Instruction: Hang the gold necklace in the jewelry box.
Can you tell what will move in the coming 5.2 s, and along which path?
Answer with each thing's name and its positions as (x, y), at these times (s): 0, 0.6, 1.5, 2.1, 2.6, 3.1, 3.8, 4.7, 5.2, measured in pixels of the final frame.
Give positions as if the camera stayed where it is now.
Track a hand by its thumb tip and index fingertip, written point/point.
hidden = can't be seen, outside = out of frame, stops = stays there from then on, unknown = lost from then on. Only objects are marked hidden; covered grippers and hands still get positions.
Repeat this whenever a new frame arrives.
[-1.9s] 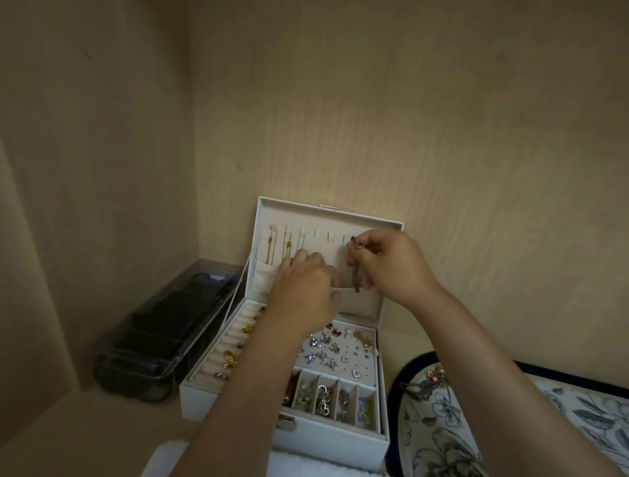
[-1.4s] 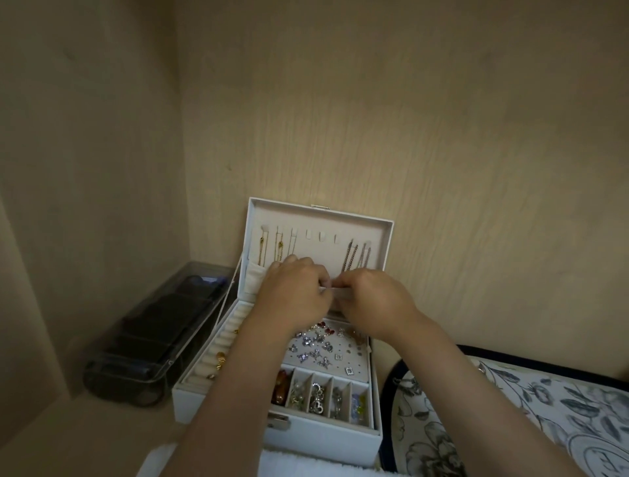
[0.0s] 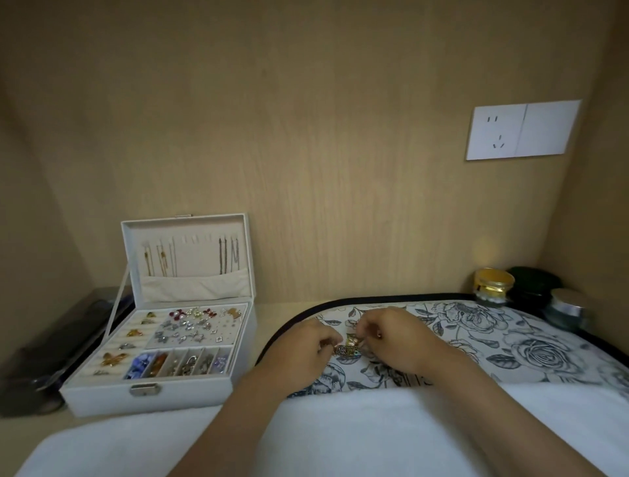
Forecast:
tangled bunch of gold and silver necklaces: (348, 347) (349, 348) (325, 343) (324, 354) (318, 354) (325, 352) (325, 351) (331, 352) (323, 343)
left hand: (333, 343)/(345, 336) (341, 342)/(344, 337) (313, 301)/(320, 310) (324, 309)/(326, 320) (320, 305)/(323, 312) (338, 333)/(339, 332) (323, 324)/(327, 337) (327, 317)/(332, 333) (315, 312)/(316, 326)
right hand: (369, 339)/(357, 339) (353, 339)/(342, 330) (341, 317)/(335, 312) (336, 335)/(331, 345) (339, 333)/(343, 340) (337, 323)/(341, 335) (345, 310)/(344, 325) (334, 327)/(360, 319) (343, 312)/(340, 318)

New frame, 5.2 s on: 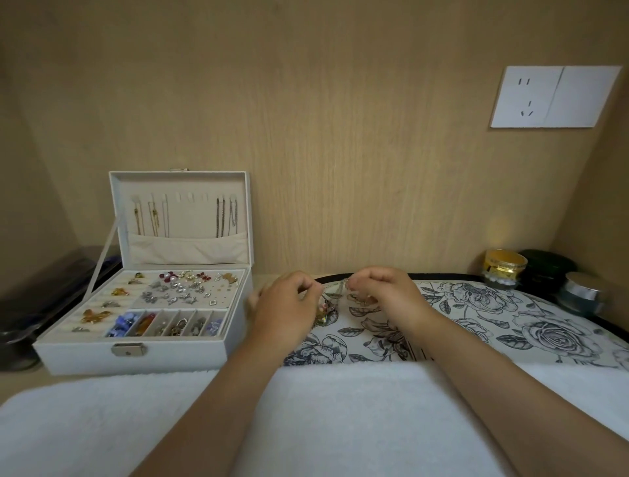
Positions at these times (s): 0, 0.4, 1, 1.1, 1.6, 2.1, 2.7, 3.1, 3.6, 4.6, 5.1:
tangled bunch of gold and silver necklaces: (325, 312) (344, 313) (332, 329) (332, 329) (325, 328) (330, 329) stops
left hand: (318, 279)/(318, 295) (321, 280)/(323, 291) (301, 295)/(304, 298) (302, 295)/(301, 291) (309, 304)/(321, 304) (316, 303)/(322, 307) (321, 285)/(329, 281) (323, 288)/(329, 289) (339, 296)/(337, 293) (333, 293)/(334, 301) (331, 305)/(330, 310)
right hand: (349, 281)/(345, 288) (361, 270)/(358, 278) (363, 274)/(382, 291) (365, 280)/(373, 307) (331, 311)/(327, 317) (344, 315)/(345, 325) (335, 291)/(329, 290) (336, 283)/(335, 292) (335, 285)/(334, 298) (336, 291)/(345, 305) (338, 298)/(340, 310)

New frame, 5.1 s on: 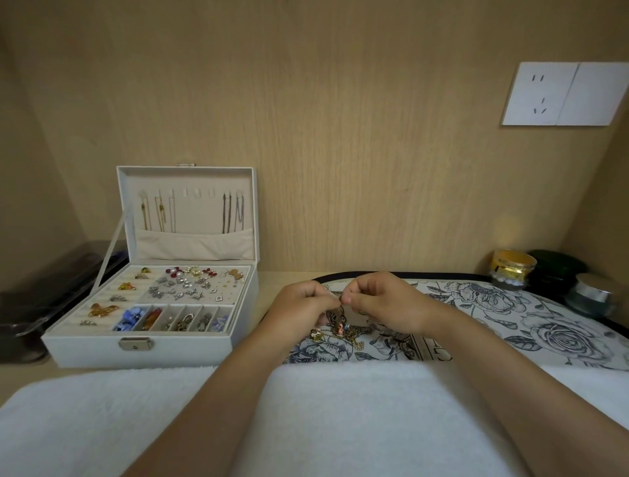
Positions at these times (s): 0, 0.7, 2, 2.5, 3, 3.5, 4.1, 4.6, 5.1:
tangled bunch of gold and silver necklaces: (338, 329) (340, 328) (328, 329) (334, 331) (335, 331) (333, 329) (329, 311) (326, 312) (334, 316)
silver ring: hidden hidden (336, 310) (341, 299) (338, 298) (345, 278) (389, 254) hidden hidden
left hand: (338, 302)/(336, 308) (344, 301)/(345, 304) (318, 287)/(328, 282) (331, 313)/(355, 312) (336, 299)/(344, 308) (339, 305)/(343, 307) (322, 300)/(328, 311) (315, 289)/(308, 313) (344, 322)/(339, 312)
right hand: (344, 296)/(347, 308) (342, 297)/(342, 304) (353, 268)/(344, 275) (379, 272)/(375, 285) (341, 307)/(327, 291) (346, 282)/(340, 284) (386, 251)/(382, 258) (391, 289)/(411, 300) (352, 322)/(351, 322)

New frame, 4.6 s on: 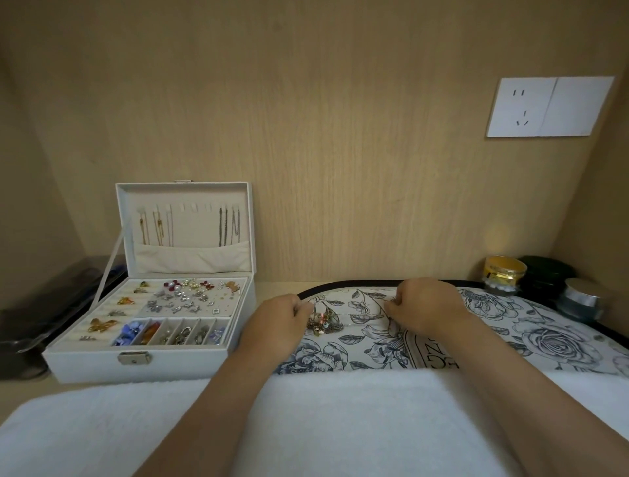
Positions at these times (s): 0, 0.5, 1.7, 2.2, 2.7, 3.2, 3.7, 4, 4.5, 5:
tangled bunch of gold and silver necklaces: (321, 322) (329, 326) (337, 315) (329, 315) (336, 324) (325, 325) stops
left hand: (310, 300)/(304, 323) (339, 332)/(334, 322) (303, 286)/(313, 294) (300, 283)/(311, 299) (338, 327)/(336, 335) (327, 291)/(334, 306) (319, 284)/(333, 298) (326, 276)/(332, 304) (323, 285)/(328, 299) (321, 288)/(322, 304)
right hand: (385, 297)/(405, 308) (346, 331)/(346, 331) (352, 281)/(356, 305) (344, 297)/(338, 289) (348, 280)/(342, 274) (340, 291)/(336, 286) (354, 272)/(347, 278) (347, 278)/(343, 287) (326, 289)/(324, 307) (328, 299)/(328, 310)

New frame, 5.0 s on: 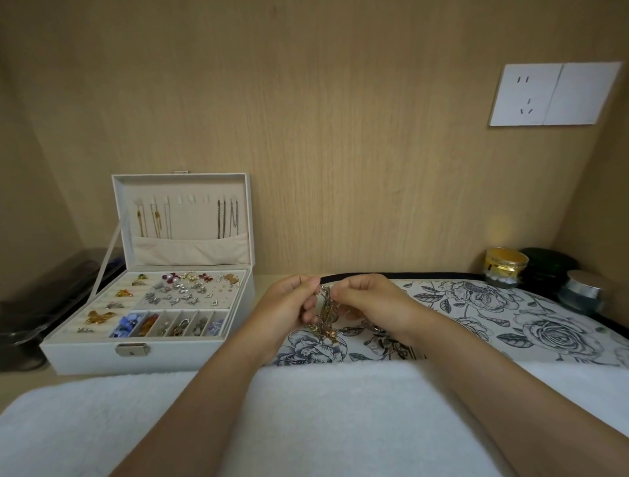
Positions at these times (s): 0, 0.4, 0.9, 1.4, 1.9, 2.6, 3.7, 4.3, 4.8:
tangled bunch of gold and silver necklaces: (326, 317) (340, 325) (356, 328) (362, 331) (372, 335) (389, 341) stops
sparkly silver chain: hidden hidden hidden (308, 322) (328, 321) (340, 298) (331, 308) (335, 307) (329, 309)
left hand: (320, 280)/(321, 296) (317, 280)/(315, 301) (315, 292)/(304, 308) (284, 308)/(288, 304) (322, 317)/(321, 317) (305, 279)/(318, 286) (312, 298)/(331, 275) (329, 300)/(335, 308) (322, 297)/(327, 304)
right hand: (327, 291)/(327, 302) (337, 283)/(347, 284) (355, 277)/(350, 271) (353, 306)/(347, 308) (335, 315)/(341, 322) (342, 272)/(340, 296) (338, 287)/(349, 314) (337, 280)/(348, 312) (331, 301)/(330, 310)

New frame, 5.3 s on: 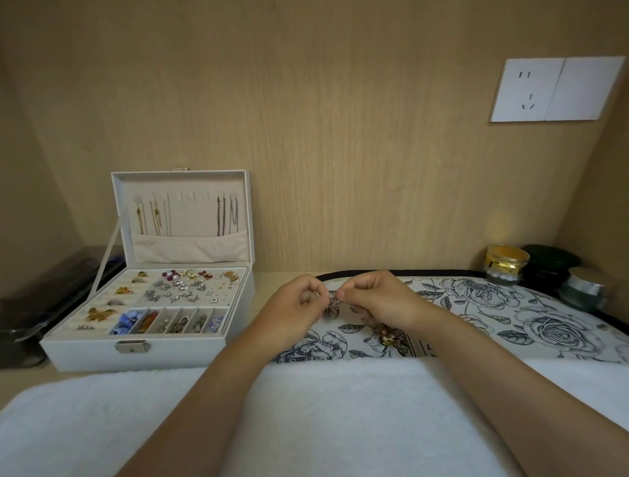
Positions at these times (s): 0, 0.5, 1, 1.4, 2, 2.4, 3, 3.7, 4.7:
tangled bunch of gold and silver necklaces: (389, 337) (361, 308) (374, 317) (352, 311) (333, 310) (324, 305) (335, 313) (329, 296) (354, 312)
sparkly silver chain: (331, 303) (319, 301) (312, 313) (265, 325) (265, 325) hidden hidden hidden hidden
left hand: (325, 294)/(329, 299) (310, 282)/(311, 290) (287, 302)/(292, 303) (364, 321)/(371, 305) (323, 283)/(331, 298) (311, 274)/(313, 288) (332, 280)/(344, 290) (301, 267)/(308, 267) (336, 297)/(342, 291)
right hand: (338, 293)/(337, 305) (352, 316)/(361, 321) (375, 315)/(374, 313) (353, 290)/(371, 310) (359, 303)/(362, 311) (358, 295)/(369, 312) (350, 310)/(334, 310) (339, 285)/(335, 289) (341, 283)/(344, 293)

